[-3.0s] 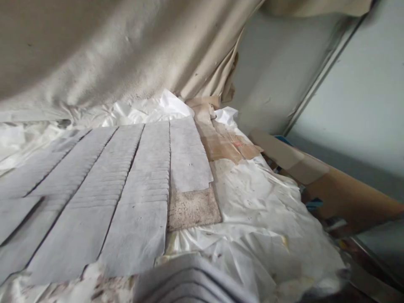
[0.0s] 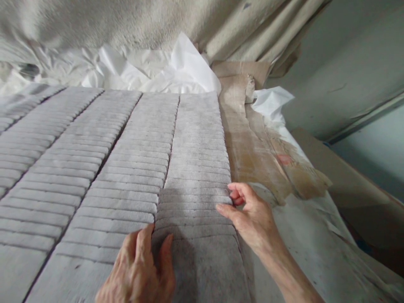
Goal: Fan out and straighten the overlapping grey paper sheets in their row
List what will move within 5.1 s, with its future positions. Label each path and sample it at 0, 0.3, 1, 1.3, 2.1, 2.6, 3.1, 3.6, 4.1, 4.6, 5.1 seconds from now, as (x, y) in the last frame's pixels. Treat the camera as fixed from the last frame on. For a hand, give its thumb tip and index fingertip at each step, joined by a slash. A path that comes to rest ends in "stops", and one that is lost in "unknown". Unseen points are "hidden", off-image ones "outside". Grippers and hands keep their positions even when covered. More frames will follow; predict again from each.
stack of grey paper sheets: (199, 248) (198, 249) (200, 251) (199, 254) (194, 259) (196, 263) (195, 262) (195, 262) (194, 267) (194, 269) (194, 272)
left hand: (160, 236)/(151, 226) (157, 235)/(152, 225) (159, 236)/(153, 223) (160, 237)/(153, 223) (168, 221)/(171, 195) (173, 217)/(163, 212) (159, 226)/(148, 243) (157, 227)/(150, 239) (158, 223)/(166, 209) (157, 225)/(146, 240) (159, 224)/(150, 237)
right hand: (224, 203)/(228, 189) (221, 205)/(228, 214) (226, 213)/(233, 229) (224, 213)/(234, 229) (220, 214)/(225, 197) (218, 214)/(230, 216) (227, 233)/(245, 257) (229, 233)/(237, 245) (223, 230)/(229, 219) (229, 238)/(246, 263) (230, 241)/(248, 265)

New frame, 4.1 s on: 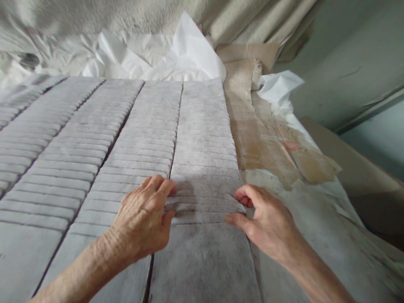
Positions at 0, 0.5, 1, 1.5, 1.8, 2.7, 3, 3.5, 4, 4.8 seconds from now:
stack of grey paper sheets: (203, 246) (204, 247) (203, 249) (204, 254) (204, 257) (204, 256) (204, 257) (202, 258) (203, 260) (204, 261)
left hand: (166, 206)/(174, 193) (165, 207)/(156, 222) (168, 207)/(159, 219) (168, 206)/(160, 219) (170, 211)/(166, 197) (169, 210)/(156, 225) (169, 212)/(158, 226) (171, 224)/(169, 204) (172, 222)/(168, 217) (168, 222)/(156, 234)
right hand: (231, 213)/(236, 203) (237, 218)/(254, 241) (238, 221)/(257, 244) (238, 221)/(256, 241) (240, 224)/(245, 208) (239, 224)/(258, 249) (239, 224)/(257, 248) (242, 230)/(242, 213) (235, 230)/(240, 229) (238, 237)/(261, 262)

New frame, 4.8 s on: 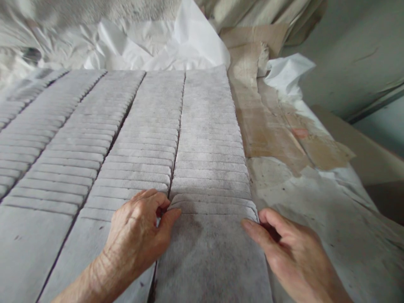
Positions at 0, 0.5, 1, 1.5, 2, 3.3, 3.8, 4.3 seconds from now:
stack of grey paper sheets: (211, 243) (210, 245) (208, 243) (209, 241) (208, 238) (208, 247) (209, 253) (208, 252)
left hand: (174, 208)/(163, 219) (175, 210)/(164, 218) (172, 205)/(166, 201) (176, 200)/(178, 187) (174, 194)/(166, 202) (175, 218)/(177, 203) (173, 223)/(159, 229) (171, 223)/(154, 241)
right hand: (246, 220)/(270, 244) (247, 220)/(272, 243) (250, 217)/(258, 226) (239, 203)/(237, 189) (244, 208)/(267, 230) (248, 223)/(246, 211) (243, 235)/(270, 262) (247, 245)/(279, 280)

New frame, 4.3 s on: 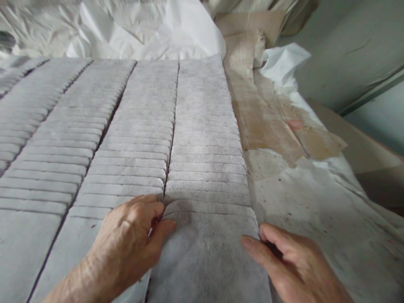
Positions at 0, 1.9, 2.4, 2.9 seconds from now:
stack of grey paper sheets: (207, 243) (207, 253) (205, 251) (208, 240)
left hand: (167, 217)/(151, 236) (162, 224)/(151, 246) (153, 229)/(149, 227) (188, 298)/(165, 243)
right hand: (246, 235)/(277, 266) (246, 237)/(265, 262) unknown

